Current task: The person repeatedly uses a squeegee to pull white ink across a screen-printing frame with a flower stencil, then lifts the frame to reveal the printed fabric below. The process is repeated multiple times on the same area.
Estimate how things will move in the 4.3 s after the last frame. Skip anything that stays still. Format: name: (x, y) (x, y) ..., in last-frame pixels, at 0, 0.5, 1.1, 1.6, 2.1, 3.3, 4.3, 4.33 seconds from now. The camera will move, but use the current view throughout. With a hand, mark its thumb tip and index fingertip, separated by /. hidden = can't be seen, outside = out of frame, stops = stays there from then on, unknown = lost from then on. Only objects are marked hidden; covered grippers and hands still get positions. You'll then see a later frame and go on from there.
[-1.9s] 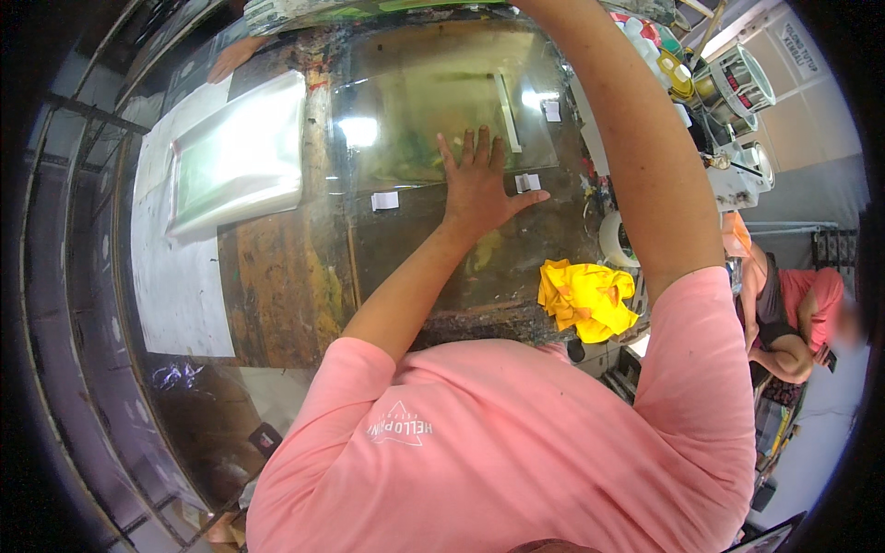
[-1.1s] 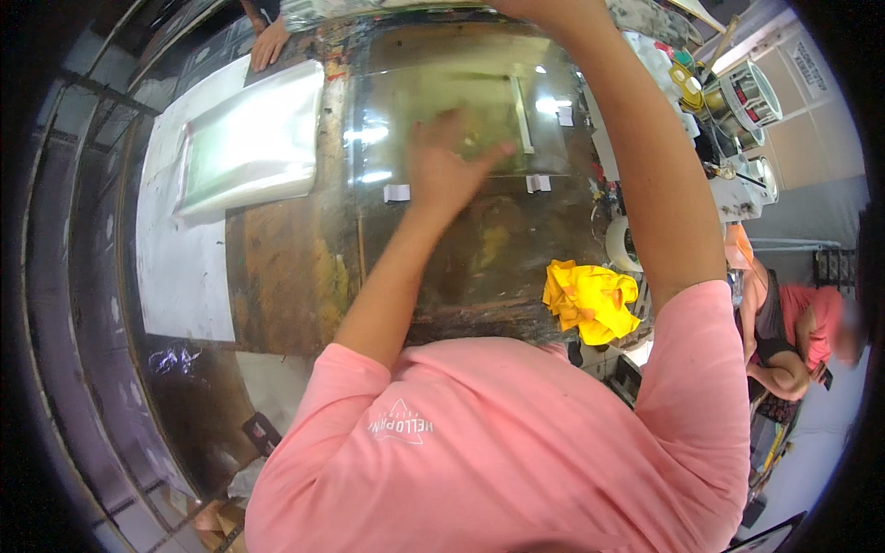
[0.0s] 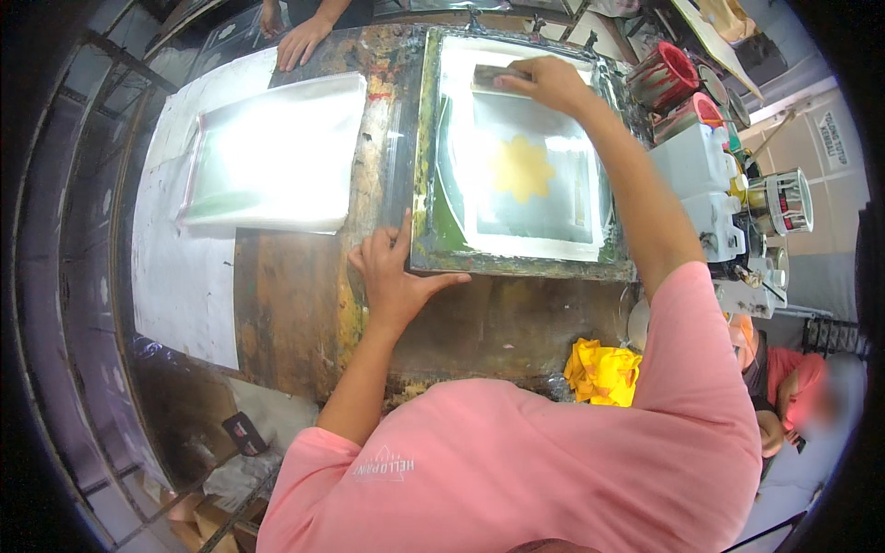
screen-printing frame: (520, 155) (525, 155) (579, 97) (559, 25) (543, 19) (562, 52) (537, 62) (536, 61)
wooden squeegee: (512, 80) (521, 190) (599, 57) (593, 24) outside hidden hidden hidden
clear plastic sheet: (518, 183) (518, 183) (518, 183) (507, 150) (330, 93) (330, 93) hidden hidden
clear plastic sheet: hidden hidden hidden hidden (273, 161) (493, 164) (508, 183) (508, 182)
left hand: (465, 280)/(409, 209) (461, 272)/(406, 207) (477, 229)/(403, 159) (421, 161)/(387, 127) (256, 154)/(228, 136) (542, 267)/(524, 201) (568, 292)/(558, 223) (568, 292)/(558, 223)
right hand: (498, 85)/(511, 79) (506, 211)/(525, 190) (569, 58)/(603, 48) outside (583, 5)/outside outside/(613, 12) outside/(617, 9) outside/(617, 8)

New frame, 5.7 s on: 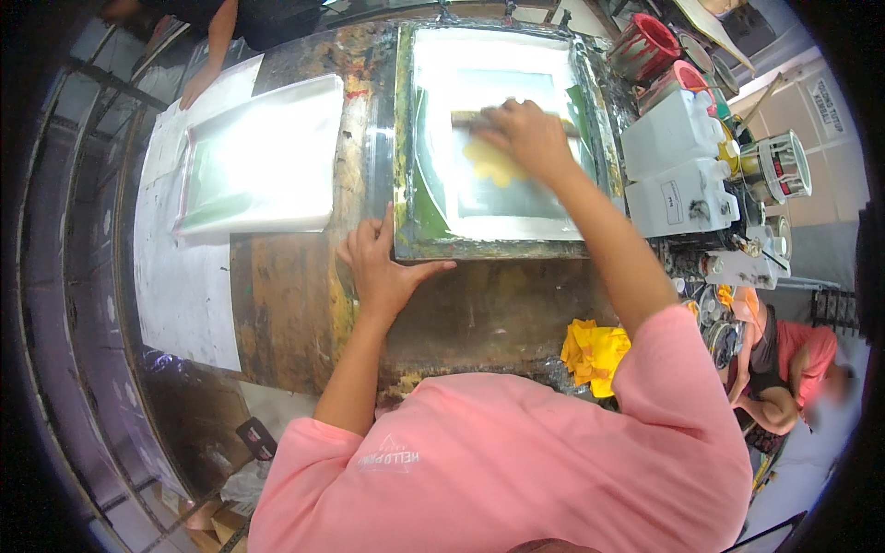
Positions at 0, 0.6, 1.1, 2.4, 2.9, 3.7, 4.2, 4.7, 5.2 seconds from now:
screen-printing frame: (503, 141) (499, 136) (525, 117) outside outside (502, 20) (478, 28) (506, 65) (504, 141)
wooden squeegee: (498, 123) (496, 130) (526, 124) outside outside hidden hidden hidden (501, 231)
clear plastic sheet: hidden hidden hidden (262, 169) (253, 165) (484, 150) (491, 165) (488, 179) hidden
left hand: (450, 269)/(393, 206) (450, 263)/(389, 201) (435, 190)/(356, 136) (250, 173)/(217, 160) (307, 186)/(297, 176) (560, 265)/(542, 188) (571, 278)/(558, 199) (434, 149)/(362, 98) (448, 258)/(394, 211)
right hand: (478, 138)/(489, 119) (481, 146)/(492, 126) (515, 140)/(545, 121) outside outside outside outside (516, 24)/outside (489, 248)/(502, 224)

